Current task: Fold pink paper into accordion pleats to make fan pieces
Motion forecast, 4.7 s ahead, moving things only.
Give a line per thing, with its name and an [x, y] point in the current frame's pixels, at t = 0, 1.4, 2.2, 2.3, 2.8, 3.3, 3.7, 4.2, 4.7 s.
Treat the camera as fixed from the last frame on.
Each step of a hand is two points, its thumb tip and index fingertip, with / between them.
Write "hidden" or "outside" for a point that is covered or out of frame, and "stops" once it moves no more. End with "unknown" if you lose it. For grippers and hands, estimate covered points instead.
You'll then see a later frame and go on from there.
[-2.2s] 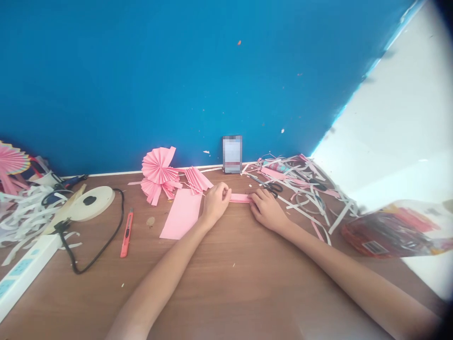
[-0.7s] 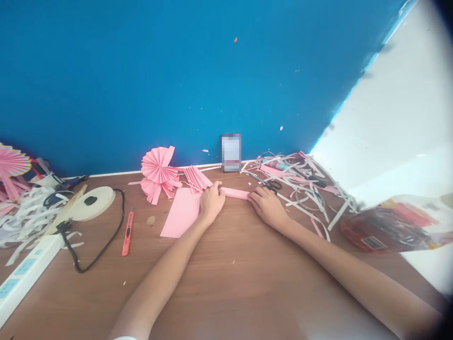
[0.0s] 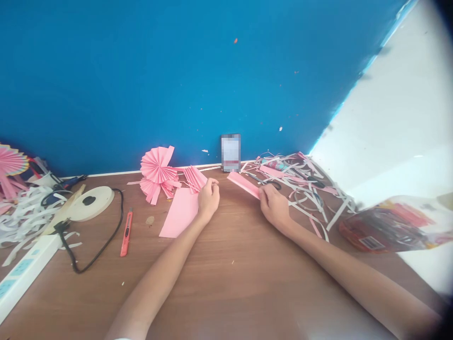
pink accordion-pleated paper: [245, 185] [242, 199] [245, 199] [245, 199] [245, 200] [242, 195] stops
left hand: [216, 186]/[219, 182] [238, 201]/[239, 198] [240, 203]/[244, 201] [239, 202]/[244, 201] [240, 204]/[242, 203] [235, 197]/[238, 191] [230, 196]/[240, 188] [229, 198]/[240, 193] [237, 199]/[238, 194]
right hand: [260, 192]/[258, 195] [255, 198]/[248, 195] [254, 198]/[249, 198] [253, 199]/[248, 198] [252, 201]/[252, 201] [253, 198]/[249, 194] [256, 197]/[251, 188] [256, 199]/[250, 198] [256, 200]/[249, 198]

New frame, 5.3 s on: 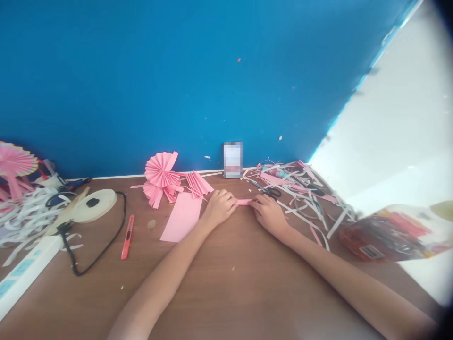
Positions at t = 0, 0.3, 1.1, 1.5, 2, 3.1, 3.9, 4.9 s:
pink accordion-pleated paper: [198, 183] [198, 183] [198, 183] [198, 183] [198, 183] [198, 183] [195, 181] [214, 186]
left hand: [238, 204]/[236, 203] [237, 203]/[237, 205] [238, 199]/[235, 202] [236, 200]/[234, 199] [235, 200]/[233, 201] [235, 200]/[234, 203] [218, 187]/[217, 183] [208, 184]/[211, 178]

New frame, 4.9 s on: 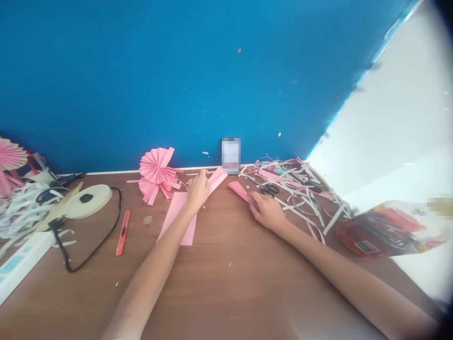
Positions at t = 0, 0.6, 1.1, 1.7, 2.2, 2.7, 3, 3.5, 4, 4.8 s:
pink accordion-pleated paper: [245, 195] [256, 215] [255, 216] [255, 216] [255, 216] [255, 216] [255, 216] [255, 216] [255, 216] [248, 214]
pink accordion-pleated paper: [212, 183] [232, 187] [237, 201] [238, 194] [238, 196] [237, 196] [238, 199] [237, 198] [237, 201] [221, 191]
left hand: [206, 181]/[208, 175] [223, 187]/[222, 183] [227, 189]/[229, 189] [200, 180]/[209, 173] [235, 202]/[236, 187] [234, 199]/[233, 198] [234, 200]/[231, 201] [235, 202]/[230, 205] [235, 205]/[239, 200] [221, 183]/[226, 193]
right hand: [253, 202]/[248, 197] [250, 201]/[249, 192] [255, 195]/[254, 193] [258, 193]/[257, 188] [256, 199]/[255, 198] [253, 203]/[246, 195] [252, 205]/[245, 199] [256, 198]/[252, 195] [257, 200]/[250, 199] [251, 205]/[245, 204]

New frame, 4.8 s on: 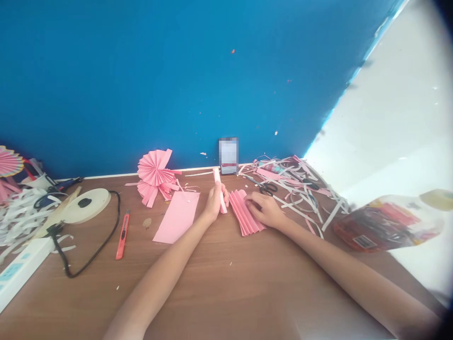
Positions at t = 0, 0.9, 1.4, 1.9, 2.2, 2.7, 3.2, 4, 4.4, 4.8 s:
pink accordion-pleated paper: [246, 212] [236, 214] stops
thin white tape strip: hidden hidden hidden hidden hidden [253, 166] [244, 178] [248, 188] [255, 180] [261, 171]
left hand: [220, 182]/[224, 192] [216, 180]/[220, 182] [225, 179]/[224, 180] [220, 177]/[224, 181] [224, 178]/[227, 183] [232, 183]/[232, 182] [231, 181]/[233, 178] [219, 175]/[231, 179] stops
right hand: [250, 203]/[244, 202] [251, 195]/[245, 193] [244, 179]/[239, 178] [276, 186]/[280, 183] [290, 195]/[288, 192] [265, 169]/[259, 169] [250, 175]/[245, 174] [255, 180]/[251, 183] [254, 188]/[252, 190] [253, 189]/[251, 190]

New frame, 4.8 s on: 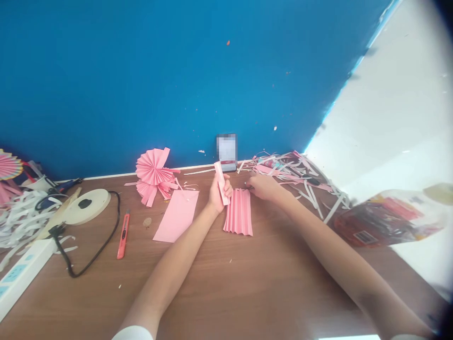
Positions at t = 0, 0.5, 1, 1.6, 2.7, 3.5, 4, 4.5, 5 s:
pink accordion-pleated paper: [221, 183] [221, 184] [223, 182] [223, 184] [227, 183] [226, 182] [225, 182] [225, 183] [233, 180]
thin white tape strip: [260, 168] [269, 157] [248, 157] [237, 176] [240, 177] [238, 172] [237, 181] [240, 182] [242, 173]
left hand: [219, 174]/[228, 179] [218, 173]/[226, 180] [231, 180]/[226, 179] [232, 179]/[230, 180] [235, 178]/[236, 181] [233, 178]/[233, 180] [232, 178]/[231, 182] [233, 179]/[230, 181] [238, 182]/[241, 175]
right hand: [253, 187]/[250, 188] [279, 159]/[277, 163] [264, 156]/[256, 152] [240, 171]/[245, 184] [246, 170]/[249, 174] [253, 175]/[246, 159] [243, 174]/[241, 180] [250, 185]/[252, 191] [248, 173]/[248, 179]

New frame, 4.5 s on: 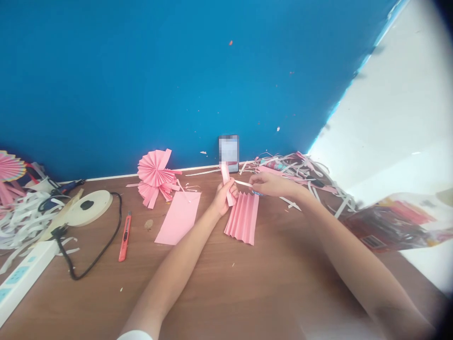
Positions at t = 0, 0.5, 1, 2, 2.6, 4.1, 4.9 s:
pink accordion-pleated paper: [227, 184] [235, 181] [242, 175] [242, 184] [242, 184] [244, 185] [249, 180]
thin white tape strip: [243, 183] [245, 174] [250, 175] hidden hidden hidden hidden
left hand: [236, 180]/[233, 182] [241, 184]/[244, 176] [241, 188]/[242, 177] [240, 186]/[244, 181] [243, 189]/[245, 180] [241, 185]/[245, 183] [240, 184]/[243, 179]
right hand: [254, 186]/[255, 192] [251, 174]/[251, 180] [257, 175]/[256, 181] [249, 181]/[252, 185] [249, 183]/[253, 187] [253, 180]/[254, 184] [268, 174]/[268, 176]

